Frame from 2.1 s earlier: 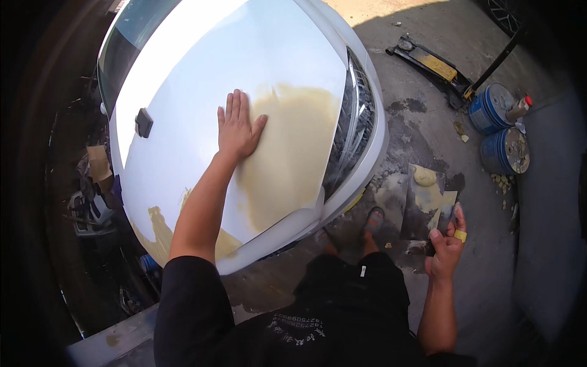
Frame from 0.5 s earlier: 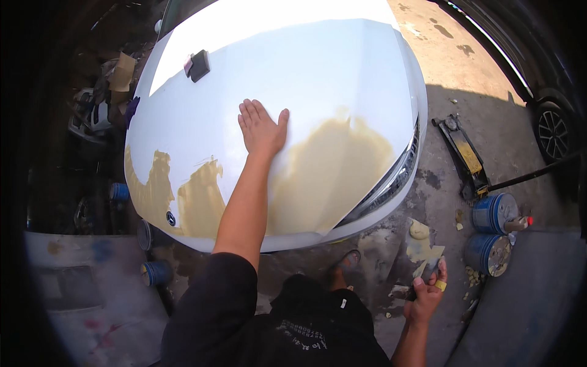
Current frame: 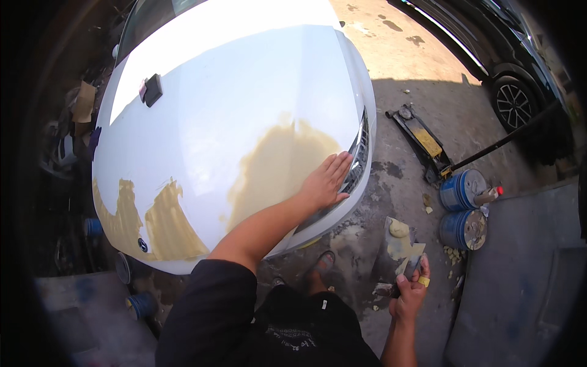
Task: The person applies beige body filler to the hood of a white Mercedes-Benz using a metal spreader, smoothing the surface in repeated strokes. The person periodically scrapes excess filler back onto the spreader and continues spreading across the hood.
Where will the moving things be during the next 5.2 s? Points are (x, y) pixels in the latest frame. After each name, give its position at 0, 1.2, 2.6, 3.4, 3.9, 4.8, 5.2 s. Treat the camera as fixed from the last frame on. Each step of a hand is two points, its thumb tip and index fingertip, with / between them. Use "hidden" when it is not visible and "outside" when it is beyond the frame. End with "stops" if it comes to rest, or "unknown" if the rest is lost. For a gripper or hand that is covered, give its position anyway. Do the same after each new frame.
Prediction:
metal palette with beige filler: (393, 250) (186, 312) (162, 301) (183, 312) (183, 311) (170, 295) (176, 305)
metal filler spreader: (415, 260) (198, 339) (225, 265) (186, 205) (220, 243) (201, 282) (181, 185)
left hand: (345, 196)/(347, 164) (180, 316)/(180, 308) (158, 310)/(157, 299) (178, 320)/(180, 312) (176, 316)/(180, 309) (167, 302)/(165, 291) (174, 312)/(171, 302)
right hand: (399, 276)/(422, 255) (213, 353)/(195, 342) (228, 279)/(221, 261) (194, 214)/(200, 210) (225, 258)/(222, 244) (213, 298)/(200, 284) (188, 197)/(186, 185)

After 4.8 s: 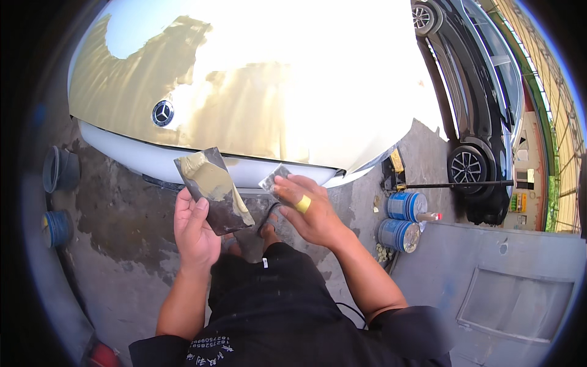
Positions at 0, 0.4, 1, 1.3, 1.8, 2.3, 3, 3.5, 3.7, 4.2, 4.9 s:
metal palette with beige filler: (214, 191) (203, 212) (195, 219) (195, 221) (196, 207) (205, 190) (205, 138) (177, 147) (169, 152) (167, 150) (170, 155)
metal filler spreader: (278, 182) (299, 74) (289, 152) (296, 175) (293, 89) (296, 85) (250, 160) (302, 81) (286, 84) (292, 84) (274, 119)
left hand: (203, 203)/(203, 184) (194, 223)/(192, 206) (186, 228)/(186, 213) (185, 229)/(186, 213) (188, 218)/(186, 202) (195, 202)/(192, 186) (192, 148)/(194, 132) (165, 158)/(168, 142) (159, 165)/(161, 150) stops
right hand: (286, 205)/(279, 183) (305, 89)/(298, 77) (288, 171)/(284, 154) (294, 189)/(291, 169) (302, 106)/(290, 91) (302, 105)/(291, 88) (255, 196)/(241, 175) (302, 98)/(297, 83) (289, 98)/(284, 86) (291, 98)/(291, 88) (272, 138)/(271, 119)

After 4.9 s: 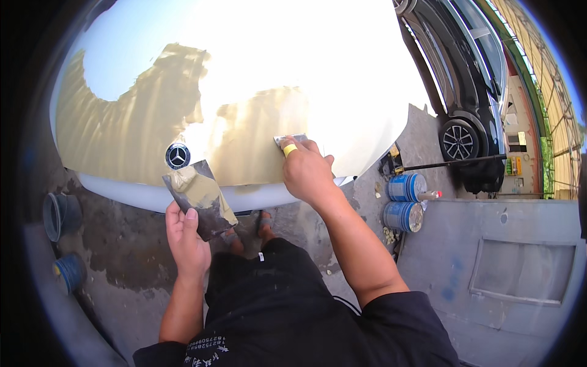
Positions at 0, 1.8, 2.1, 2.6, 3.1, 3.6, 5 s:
metal palette with beige filler: (200, 199) (204, 201) (223, 192) (272, 195) (272, 229) (265, 224) (269, 223)
metal filler spreader: (291, 143) (301, 149) (310, 191) (317, 216) (347, 144) (335, 143) (328, 143)
left hand: (190, 210)/(188, 195) (198, 212)/(194, 193) (218, 204)/(212, 186) (267, 210)/(258, 187) (269, 242)/(258, 224) (263, 236)/(253, 219) (267, 234)/(256, 217)
right hand: (294, 163)/(287, 143) (305, 161)/(298, 138) (306, 215)/(307, 187) (316, 241)/(308, 219) (351, 160)/(340, 142) (343, 154)/(330, 138) (332, 161)/(323, 143)

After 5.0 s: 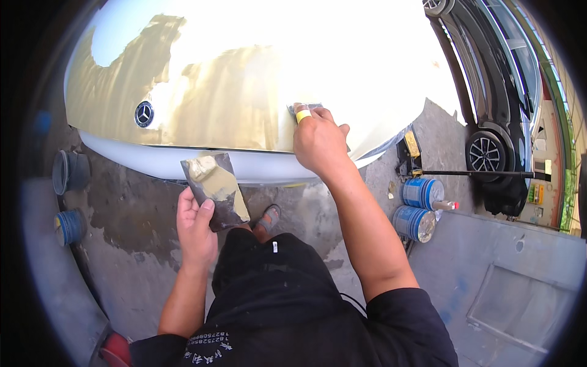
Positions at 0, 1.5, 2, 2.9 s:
metal palette with beige filler: (216, 190) (208, 171) (214, 173) (230, 167)
metal filler spreader: (305, 111) (314, 151) (316, 150) (322, 162)
left hand: (208, 201)/(203, 181) (201, 183)/(198, 160) (207, 183)/(204, 162) (221, 176)/(219, 155)
right hand: (307, 131)/(301, 111) (310, 169)/(311, 144) (314, 168)/(311, 144) (320, 181)/(314, 157)

